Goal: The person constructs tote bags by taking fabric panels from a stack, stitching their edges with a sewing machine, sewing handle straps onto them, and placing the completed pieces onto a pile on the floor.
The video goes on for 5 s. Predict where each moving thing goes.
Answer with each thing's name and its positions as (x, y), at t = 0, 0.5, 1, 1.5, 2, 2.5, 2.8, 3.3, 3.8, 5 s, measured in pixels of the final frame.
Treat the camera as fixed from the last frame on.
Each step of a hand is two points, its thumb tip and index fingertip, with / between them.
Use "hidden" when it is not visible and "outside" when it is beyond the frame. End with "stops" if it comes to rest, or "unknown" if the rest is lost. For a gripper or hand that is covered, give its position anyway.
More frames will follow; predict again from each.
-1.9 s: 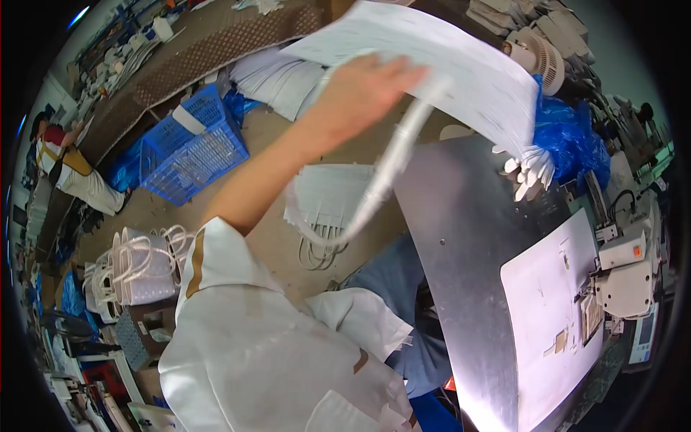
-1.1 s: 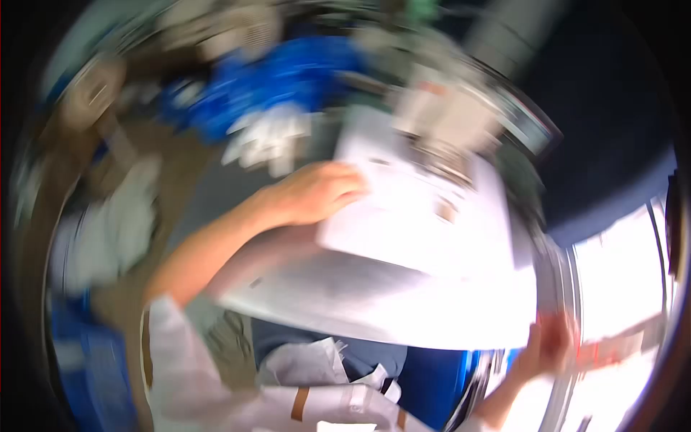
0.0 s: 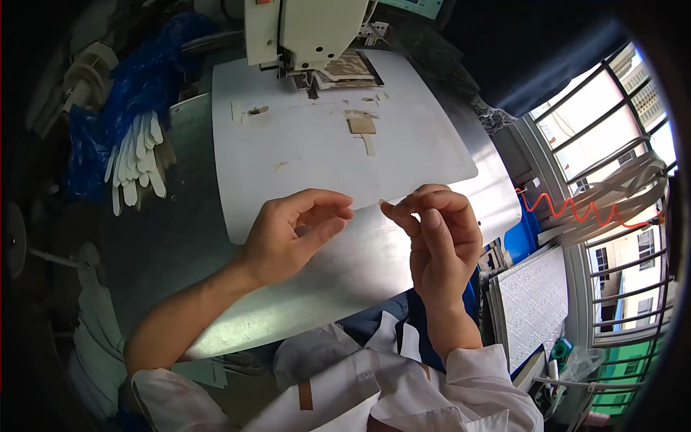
left hand: (339, 224)/(346, 207) (329, 221)/(334, 212) (291, 195)/(288, 201) (305, 182)/(307, 182) stops
right hand: (432, 209)/(421, 197) (355, 238)/(350, 225) (341, 232)/(333, 224) (548, 408)/(512, 417) outside (532, 426)/outside (528, 424)/outside (526, 415)/(528, 420) outside (546, 410)/(535, 412)

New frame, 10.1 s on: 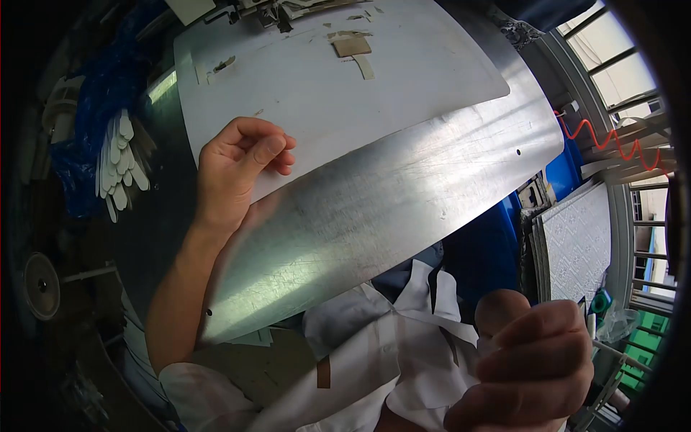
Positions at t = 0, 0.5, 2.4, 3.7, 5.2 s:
diamond-patterned fabric panel: (575, 242) (575, 242) (575, 242) (575, 242) (649, 130)
left hand: (277, 136)/(279, 134) (278, 139)/(279, 137) (294, 161)/(288, 152) (297, 161)/(303, 156) (275, 140)/(290, 131)
right hand: (458, 403)/(468, 412) (492, 134)/(485, 117) (465, 166)/(473, 124) (466, 157)/(460, 150) (642, 183)/(659, 144)

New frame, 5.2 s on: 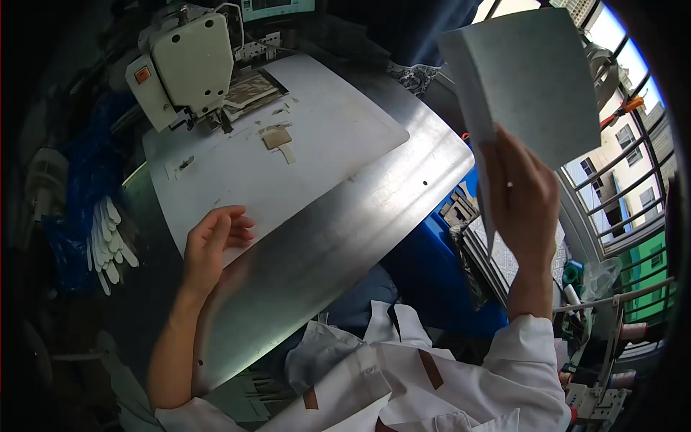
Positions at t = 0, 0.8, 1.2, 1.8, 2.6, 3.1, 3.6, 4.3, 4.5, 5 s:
diamond-patterned fabric panel: (524, 103) (309, 244) (277, 171) (267, 162) (245, 115) (242, 119) (241, 123) (242, 123) (243, 118) (246, 116)
left hand: (232, 218)/(241, 210) (211, 224)/(222, 204) (175, 155)/(179, 131) (187, 145)/(201, 136) (195, 163)/(192, 140) (179, 159)/(184, 144) (176, 166)/(181, 147) stops
right hand: (487, 151)/(488, 112) (384, 184)/(357, 145) (325, 87)/(305, 75) (325, 95)/(304, 94) (312, 95)/(312, 73) (306, 86)/(320, 70) (303, 89)/(316, 71) (317, 79)/(322, 71) stops

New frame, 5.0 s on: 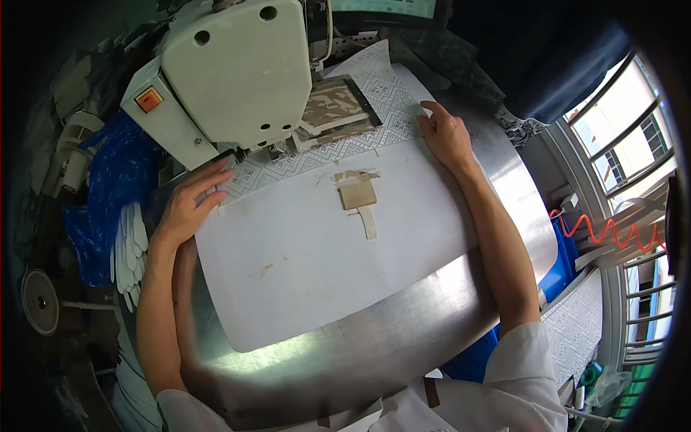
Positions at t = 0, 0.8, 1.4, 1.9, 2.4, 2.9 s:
left hand: (220, 197)/(230, 172) (213, 191)/(217, 170) (191, 177)/(198, 166) (193, 181)/(201, 172) (190, 177)/(198, 168) outside
right hand: (423, 118)/(425, 106) (446, 151)/(449, 140) (433, 379)/(431, 376) (431, 391)/(428, 387) (417, 359)/(409, 353) (414, 373)/(415, 365)

